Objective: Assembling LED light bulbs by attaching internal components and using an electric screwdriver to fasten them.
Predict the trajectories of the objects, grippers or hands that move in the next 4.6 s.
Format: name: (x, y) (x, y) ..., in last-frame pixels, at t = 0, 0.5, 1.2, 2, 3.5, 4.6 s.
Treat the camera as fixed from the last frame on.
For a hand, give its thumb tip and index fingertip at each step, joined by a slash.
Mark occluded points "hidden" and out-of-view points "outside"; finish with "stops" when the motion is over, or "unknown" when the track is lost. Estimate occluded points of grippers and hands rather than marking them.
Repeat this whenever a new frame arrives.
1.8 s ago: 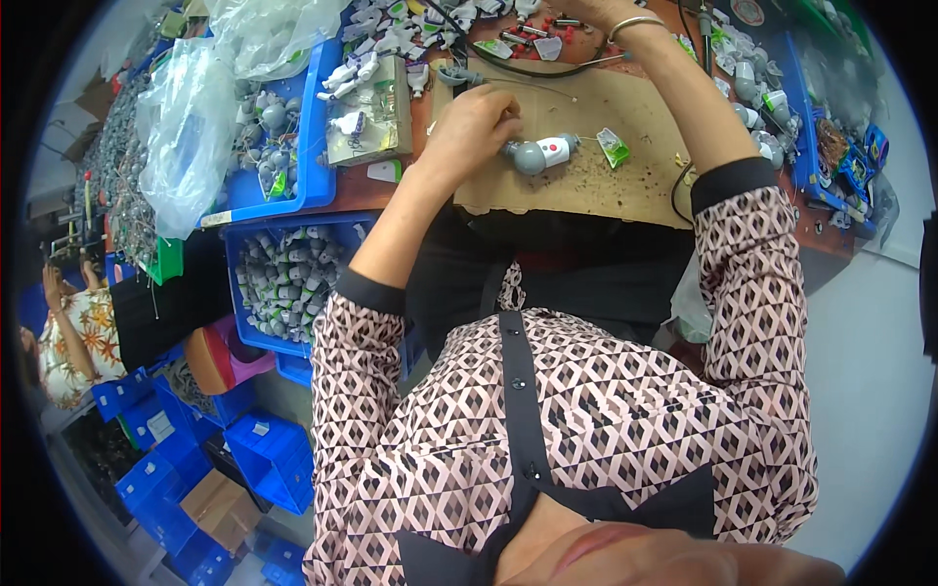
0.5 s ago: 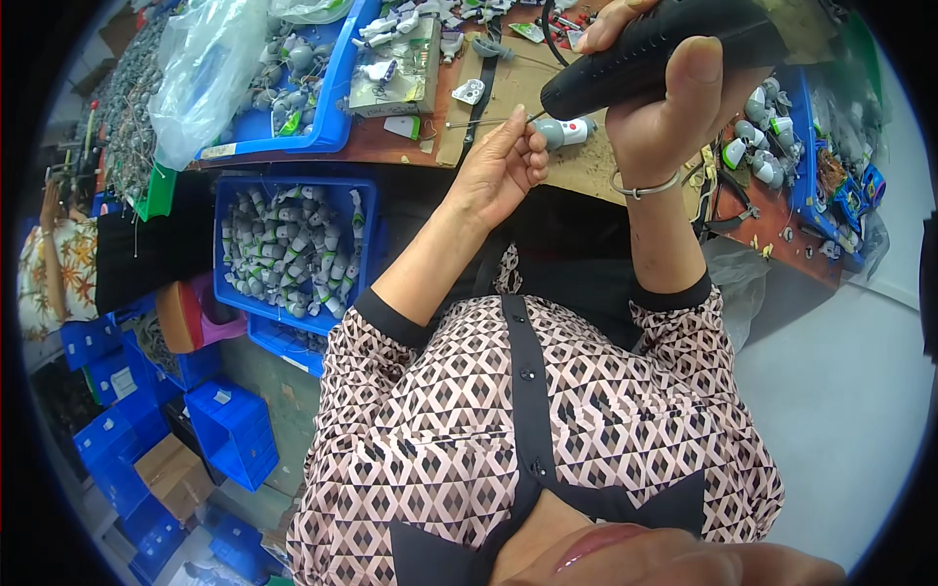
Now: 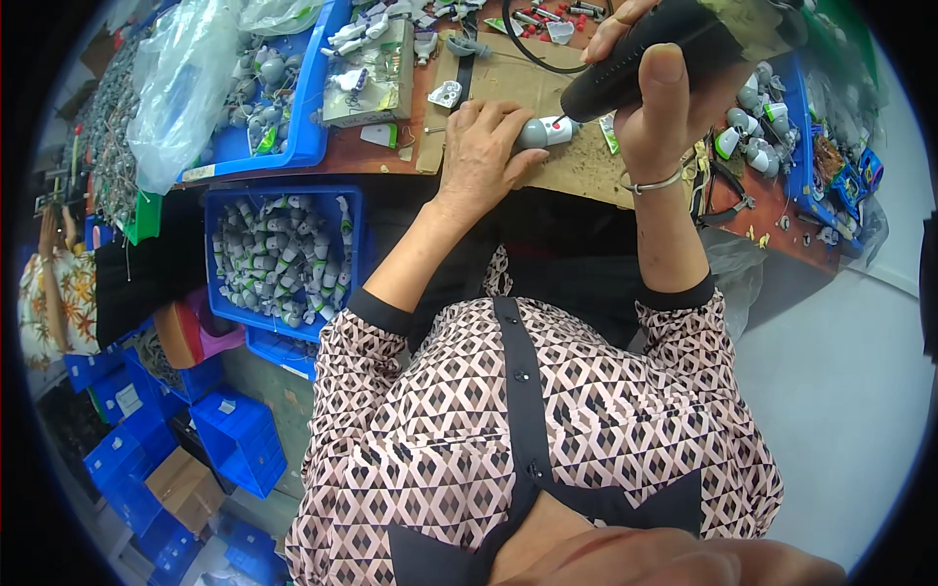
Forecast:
gray and white bulb-shaped body with string: (545, 132) (549, 139) (550, 146) (509, 116) (453, 148) (510, 100)
black electric screwdriver: (667, 51) (660, 46) (669, 62) (608, 30) (624, 51) (624, 51)
green and white plastic shell: (608, 133) (608, 133) (608, 133) (608, 133) (454, 97) (460, 72)
white plastic shell: (444, 95) (444, 95) (444, 95) (444, 95) (444, 95) (722, 277)
left hand: (539, 156)/(530, 114) (540, 161)/(537, 120) (539, 171)/(545, 125) (484, 108)/(513, 104) (425, 146)/(473, 130) (481, 90)/(525, 87)
right hand: (677, 39)/outside (646, 45)/(632, 10) (648, 105)/(597, 47) (600, 36)/(613, 1) (464, 102)/(450, 76) (695, 280)/(708, 267)

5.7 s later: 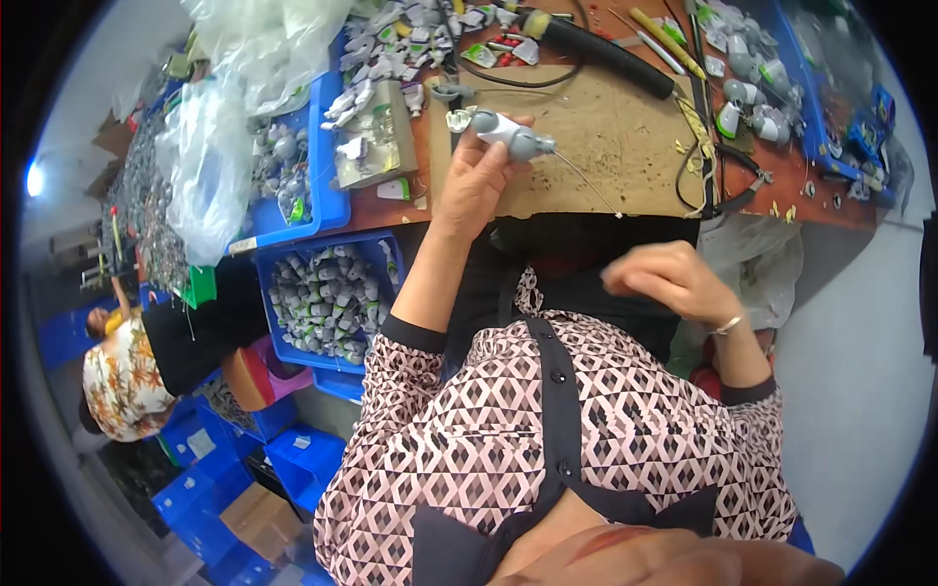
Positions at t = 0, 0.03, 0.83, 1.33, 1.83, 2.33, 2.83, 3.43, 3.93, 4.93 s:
gray and white bulb-shaped body with string: (510, 136) (513, 137) (523, 124) (515, 146) (511, 160) (508, 177) (507, 174) (513, 178) (510, 192) (509, 213)
green and white plastic shell: (460, 119) (460, 119) (490, 114) (510, 112) (505, 119) (484, 143) (486, 135) (482, 140) (496, 145) (523, 163)
left hand: (495, 141)/(498, 111) (502, 145)/(499, 109) (477, 158)/(461, 133) (486, 138)/(491, 120) (460, 134)/(477, 120) (444, 150)/(471, 130) (489, 162)/(485, 126) (494, 164)/(492, 132) (500, 173)/(503, 139) (516, 183)/(531, 159)
right hand: (646, 256)/(637, 265) (631, 238)/(615, 244) (529, 149)/(516, 118) (534, 140)/(502, 138) (525, 173)/(503, 157) (513, 200)/(507, 170) (516, 182)/(508, 173) (643, 319)/(518, 217) (517, 128)/(499, 97) (522, 152)/(529, 137)

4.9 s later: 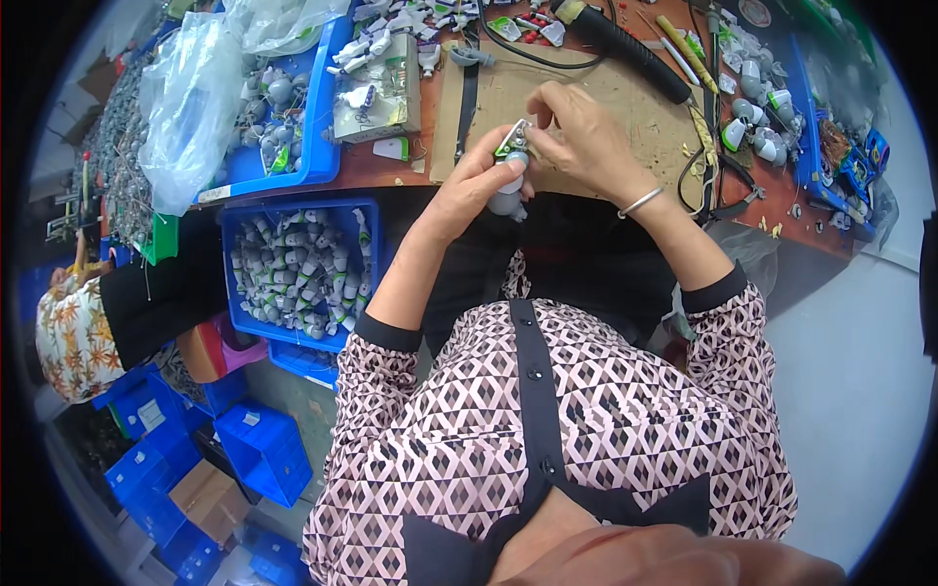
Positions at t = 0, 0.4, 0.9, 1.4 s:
gray and white bulb-shaped body with string: (509, 185) (500, 178) (485, 173) (481, 164)
green and white plastic shell: (514, 141) (508, 129) (492, 126) (482, 114)
left hand: (522, 155)/(535, 135) (509, 129)/(523, 133) (499, 127)/(508, 134) (482, 115)/(493, 122)
right hand: (529, 126)/(538, 112) (519, 126)/(524, 122) (523, 51)/(521, 43) outside

